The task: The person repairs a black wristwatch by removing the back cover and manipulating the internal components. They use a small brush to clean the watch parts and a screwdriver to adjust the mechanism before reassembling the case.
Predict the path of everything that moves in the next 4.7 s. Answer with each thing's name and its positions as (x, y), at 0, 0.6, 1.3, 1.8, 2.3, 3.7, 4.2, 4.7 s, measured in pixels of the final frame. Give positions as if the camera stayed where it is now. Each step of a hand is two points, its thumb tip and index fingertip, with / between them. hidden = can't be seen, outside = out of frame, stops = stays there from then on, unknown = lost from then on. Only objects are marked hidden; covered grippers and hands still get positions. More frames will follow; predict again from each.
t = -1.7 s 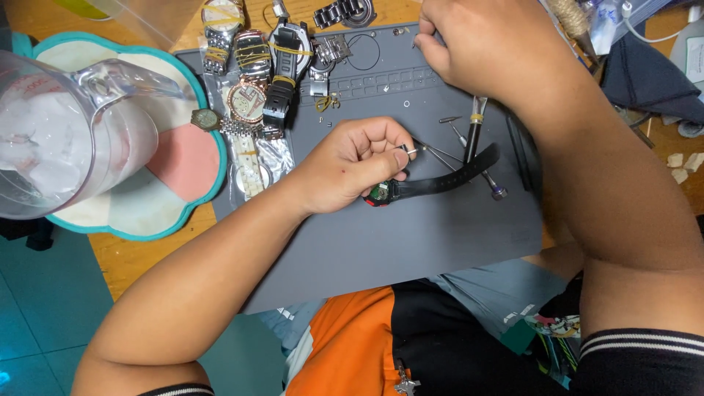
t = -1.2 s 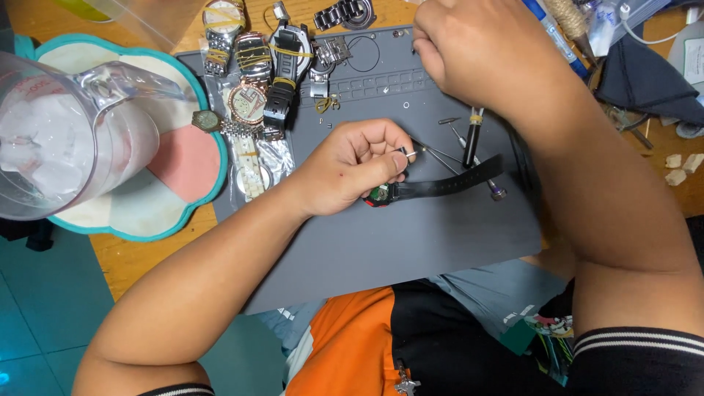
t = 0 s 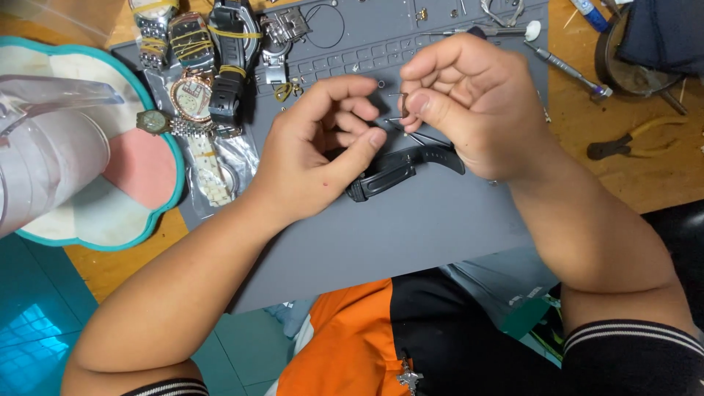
black wristwatch with red accents: (372, 176) (368, 181) (372, 176) (386, 207) (386, 207) (386, 207) (385, 184) (384, 160)
small metal strap buckle: (400, 107) (384, 117) (381, 113) (379, 112) (378, 111) (419, 177) (430, 189) (440, 200)
pink-bristled brush with black handle: (462, 100) (462, 100) (525, 53) (451, 102) (445, 111) (461, 80) stops
left hand: (378, 137)/(373, 89) (385, 135)/(383, 101) (382, 131)/(380, 99) (377, 127)/(372, 97) (378, 133)/(373, 96) (411, 185)/(409, 159) (446, 238)/(432, 194) (420, 206)/(425, 203)
right hand: (408, 100)/(407, 78) (625, 23)/(610, 12) (520, 65)/(506, 47) (430, 115)/(427, 87) (419, 121)/(415, 103) (458, 158)/(450, 117) (441, 71)/(443, 74) (450, 58)/(458, 43)

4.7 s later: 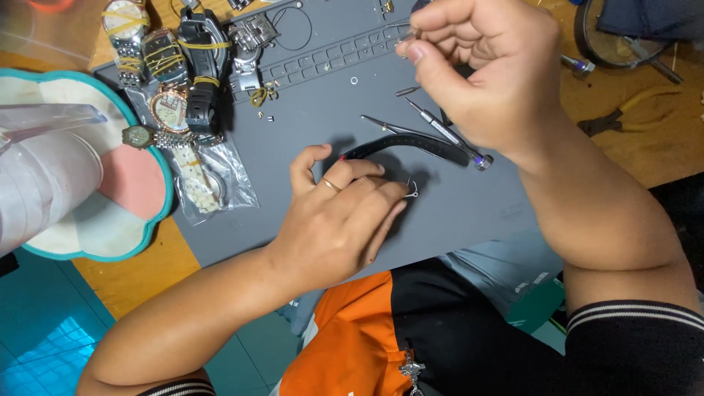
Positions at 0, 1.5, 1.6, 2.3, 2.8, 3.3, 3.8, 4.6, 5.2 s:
black wristwatch with red accents: (368, 154) (320, 125) (328, 131) (337, 140) (344, 140) (348, 134) (344, 134) (352, 141) (352, 147)
small metal strap buckle: (412, 189) (316, 114) (326, 121) (341, 141) (344, 142) (344, 133) (335, 127) (346, 138) (348, 146)
thin metal spring bar: hidden (398, 182) (398, 182) (398, 182) (396, 182) (379, 171) (354, 173) (335, 155) (336, 157)
left hand: (393, 197)/(398, 194) (328, 132)/(310, 101) (335, 138)/(318, 108) (350, 161)/(335, 128) (352, 161)/(337, 130) (346, 154)/(331, 119) (333, 147)/(324, 112) (341, 159)/(336, 124) (328, 161)/(339, 133)
right hand: (409, 46)/(414, 30) (435, 26)/(435, 35) unknown

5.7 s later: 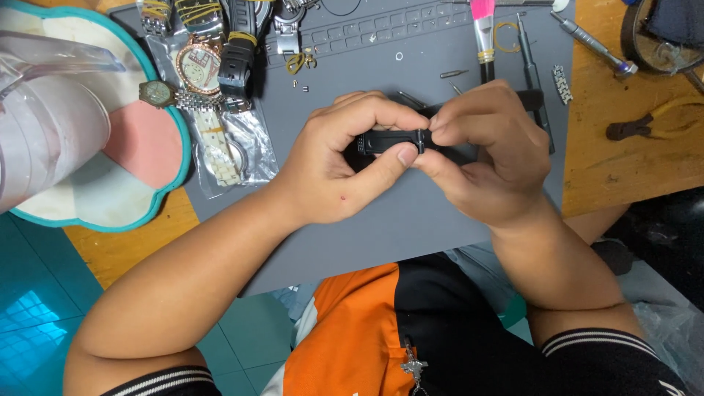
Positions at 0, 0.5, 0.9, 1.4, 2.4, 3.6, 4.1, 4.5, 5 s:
black wristwatch with red accents: (387, 142) (386, 142) (387, 142) (380, 138) (365, 123) (379, 117) (368, 118) stops
small metal strap buckle: (424, 140) (448, 154) (449, 153) (450, 153) (447, 89) (427, 91) (432, 78) (416, 107) (420, 100)
left hand: (414, 147)/(424, 129) (415, 148)/(416, 133) (415, 145)/(420, 134) (411, 139)/(417, 120) (398, 113)/(394, 82) (387, 100)/(397, 79) (398, 114)/(397, 78) (393, 117)/(392, 76) (391, 118)/(394, 86)
right hand: (412, 150)/(444, 138) (468, 177)/(481, 165) (456, 167)/(430, 152) (459, 166)/(435, 154) (458, 89)/(482, 92) (442, 88)/(454, 91) (443, 73)/(451, 75) (423, 107)/(418, 92) (420, 108)/(428, 86)

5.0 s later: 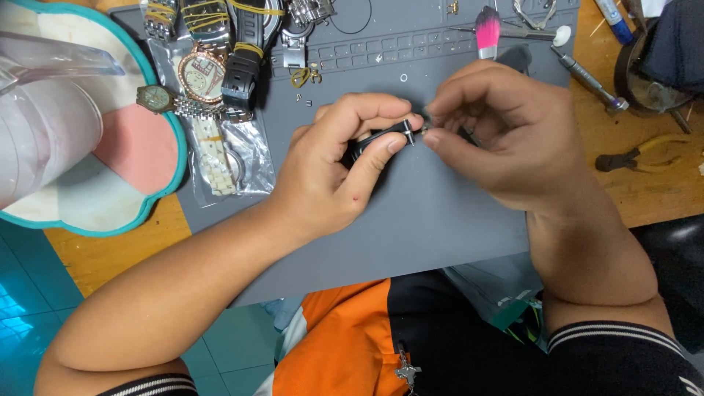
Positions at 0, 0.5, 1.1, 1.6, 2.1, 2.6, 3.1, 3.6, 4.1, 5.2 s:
black wristwatch with red accents: (374, 140) (376, 140) (376, 140) (378, 143) (372, 138) (373, 140) (377, 141) (374, 144) (367, 150) (398, 114)
small metal strap buckle: (427, 123) (430, 119) (427, 117) (424, 114) (426, 133) (418, 135) (417, 135) (415, 133) (411, 131) (427, 135)
left hand: (399, 141)/(403, 109) (399, 142)/(407, 111) (398, 142)/(404, 108) (398, 143)/(406, 107) (396, 139)/(394, 90) (397, 141)/(399, 95) (399, 142)/(406, 104) (399, 140)/(406, 100) (401, 143)/(400, 141) (398, 141)/(413, 147)
right hand: (426, 131)/(436, 111) (424, 138)/(420, 106) (421, 141)/(430, 103) (415, 127)/(422, 119) (415, 152)/(429, 136) (411, 149)/(425, 124) (413, 147)/(423, 128) (410, 143)/(421, 130) (408, 142)/(416, 131) (421, 149)/(437, 128)

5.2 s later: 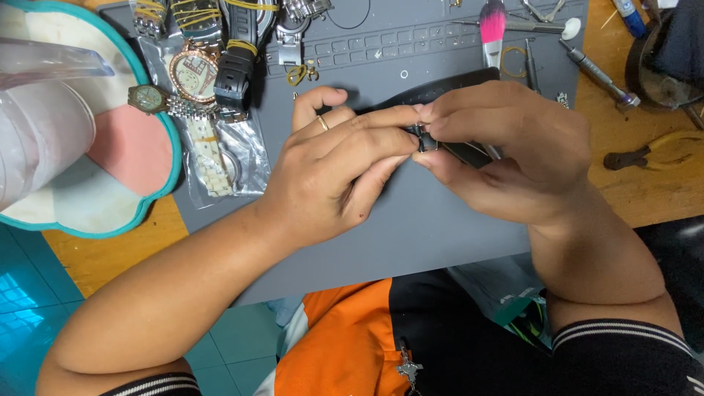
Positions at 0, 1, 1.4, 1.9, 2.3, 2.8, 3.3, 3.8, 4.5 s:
black wristwatch with red accents: (396, 116) (393, 115) (384, 126) (390, 135) (392, 156) (393, 168) (390, 165) (383, 154) (377, 154)
small metal strap buckle: (427, 137) (428, 137) (428, 148) (430, 151) (432, 151) (431, 160) (428, 157) (426, 145) (414, 141)
left hand: (397, 144)/(412, 150) (393, 143)/(407, 148) (400, 162)/(409, 163) (403, 163)/(408, 162) (411, 165)/(410, 156) (416, 182)/(409, 158) (413, 178)/(405, 155) (406, 166)/(406, 137) (405, 156)/(414, 125)
right hand: (421, 152)/(437, 130) (417, 152)/(442, 130) (419, 162)/(438, 134) (428, 161)/(438, 140) (427, 163)/(440, 143) (427, 169)/(446, 163) (424, 167)/(445, 163) (424, 159)/(435, 144) (425, 142)/(422, 140)

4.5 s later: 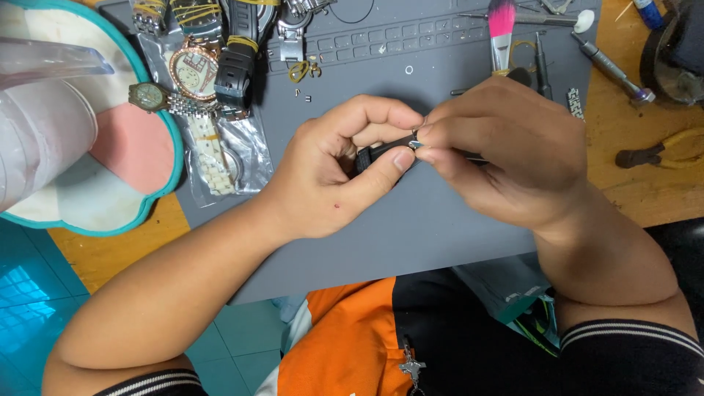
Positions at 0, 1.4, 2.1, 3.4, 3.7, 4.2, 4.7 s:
black wristwatch with red accents: (380, 154) (374, 160) (366, 163) (370, 164) (371, 165) (373, 166) (367, 157)
small metal strap buckle: (417, 142) (418, 150) (429, 106) (419, 108) (418, 110) (413, 122) (416, 128)
left hand: (408, 156)/(418, 125) (407, 156)/(414, 139) (386, 111)/(391, 99) (395, 118)/(401, 94) (397, 120)/(408, 102) (401, 133)/(409, 115) (403, 134)/(414, 118)
right hand: (429, 142)/(426, 141) (425, 139)/(427, 147) (435, 105)/(443, 100) (422, 110)/(436, 107) (423, 111)/(436, 109) (425, 116)/(432, 120) (422, 126)/(431, 121)

